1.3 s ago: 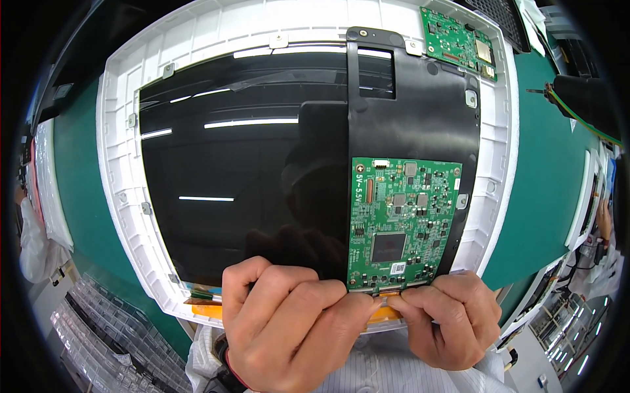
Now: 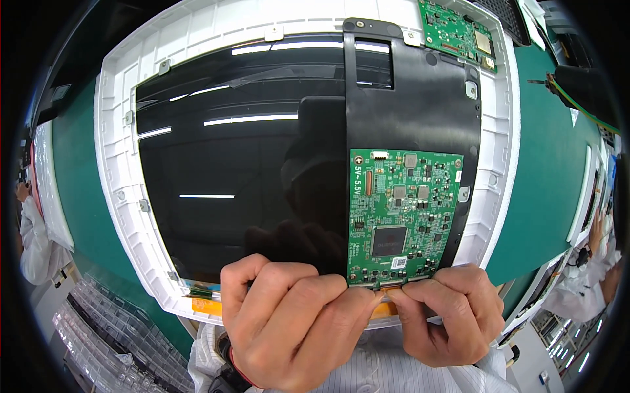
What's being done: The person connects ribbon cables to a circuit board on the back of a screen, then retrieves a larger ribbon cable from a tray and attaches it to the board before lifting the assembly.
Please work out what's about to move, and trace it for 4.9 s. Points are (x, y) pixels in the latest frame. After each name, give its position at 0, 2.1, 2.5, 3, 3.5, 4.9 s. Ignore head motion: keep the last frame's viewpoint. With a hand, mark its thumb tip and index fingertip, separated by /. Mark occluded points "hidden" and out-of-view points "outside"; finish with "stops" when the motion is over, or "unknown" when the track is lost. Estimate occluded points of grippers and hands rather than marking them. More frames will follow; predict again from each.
short orange ribbon cable: (391, 288) (391, 286) (390, 284) (389, 281) (389, 279) (413, 278)
left hand: (359, 295)/(352, 298) (384, 291)/(348, 291) (379, 289)/(352, 290) (376, 285)/(354, 288) (362, 284)/(354, 283) (359, 287)/(347, 285)
right hand: (394, 290)/(409, 286) (393, 286)/(411, 283) (391, 281)/(411, 282) (393, 277)/(408, 281) (397, 277)/(410, 273) (417, 305)/(424, 278)

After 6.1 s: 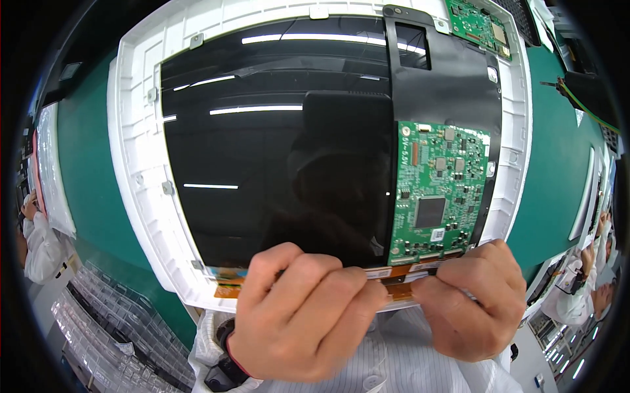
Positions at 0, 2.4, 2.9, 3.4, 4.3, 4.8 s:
left hand: (381, 296)/(363, 287) (387, 294)/(374, 285) (385, 296)/(383, 284) (389, 283)/(381, 283) (363, 289)/(351, 285) (374, 284)/(348, 284)
right hand: (422, 307)/(423, 281) (413, 303)/(416, 275) (401, 301)/(409, 281) (397, 292)/(413, 277) (412, 291)/(421, 267) (406, 285)/(425, 270)

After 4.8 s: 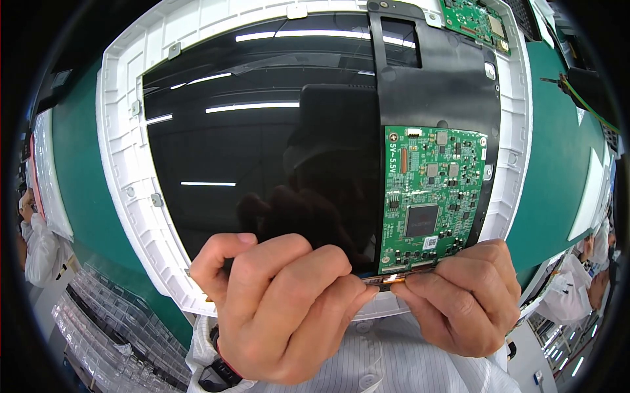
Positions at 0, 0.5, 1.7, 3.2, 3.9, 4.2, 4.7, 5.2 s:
left hand: (364, 288)/(336, 289) (358, 286)/(336, 283) (353, 284)/(339, 288) (351, 286)/(341, 285) (355, 285)/(340, 282) (352, 284)/(340, 281) (361, 283)/(337, 283) (348, 288)/(338, 286)
right hand: (398, 289)/(416, 275) (398, 284)/(417, 271) (396, 280)/(420, 268) (387, 278)/(418, 268) (395, 276)/(414, 266) (390, 270)/(416, 266) (394, 276)/(420, 266) (402, 306)/(408, 272)

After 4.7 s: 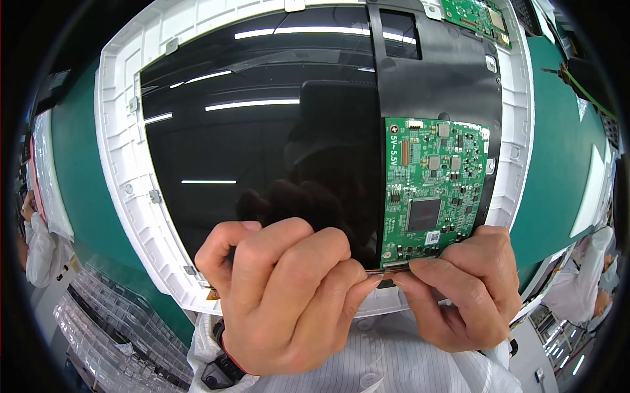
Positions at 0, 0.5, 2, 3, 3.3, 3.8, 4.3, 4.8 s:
left hand: (361, 280)/(335, 280) (348, 285)/(337, 283) (378, 290)/(334, 280) (359, 282)/(336, 278) (357, 281)/(336, 280) stops
right hand: (393, 273)/(419, 263) (401, 304)/(407, 269) (400, 290)/(405, 266) (397, 298)/(402, 263) (392, 288)/(399, 270) (385, 274)/(419, 270) (384, 278)/(423, 264) (383, 272)/(421, 263)

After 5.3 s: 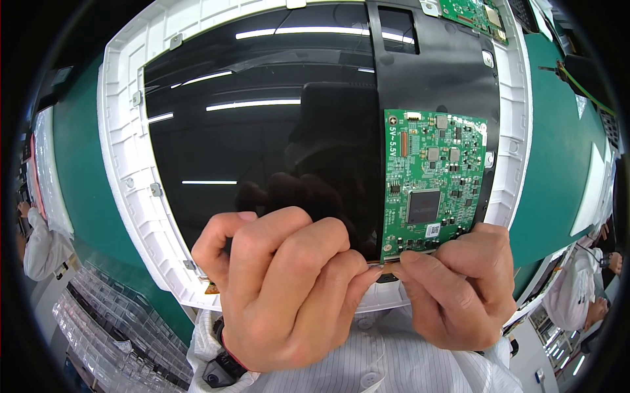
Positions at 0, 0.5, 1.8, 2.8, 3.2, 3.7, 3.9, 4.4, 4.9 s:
short orange ribbon cable: (392, 263) (391, 264) (392, 260) (377, 266) stops
long bent orange ribbon cable: hidden hidden hidden hidden hidden hidden outside (424, 56) (428, 33)
left hand: (354, 275)/(337, 273) (363, 273)/(335, 273) (370, 273)/(368, 274) unknown
right hand: (397, 284)/(412, 252) (401, 297)/(403, 263) (412, 257)/(425, 262) (509, 140)/(512, 159) (504, 142)/(509, 160) (516, 178)/(525, 190) (506, 236)/(536, 196) (496, 51)/(476, 53) (495, 44)/(479, 41)

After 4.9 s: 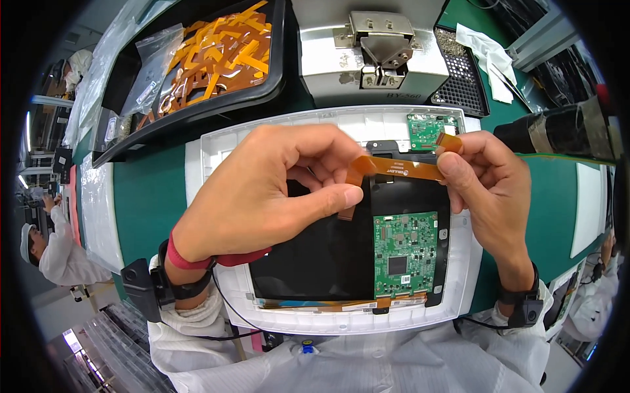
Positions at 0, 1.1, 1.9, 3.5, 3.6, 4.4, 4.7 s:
long bent orange ribbon cable: (399, 169) (410, 161) (413, 219) (401, 199) stops
left hand: (357, 202)/(363, 180) (353, 187)/(352, 122) (389, 274)/(430, 197) (369, 224)/(351, 194) stops
right hand: (441, 159)/(436, 154) (453, 184)/(465, 163) (411, 262)/(415, 265) (444, 185)/(456, 196) stops

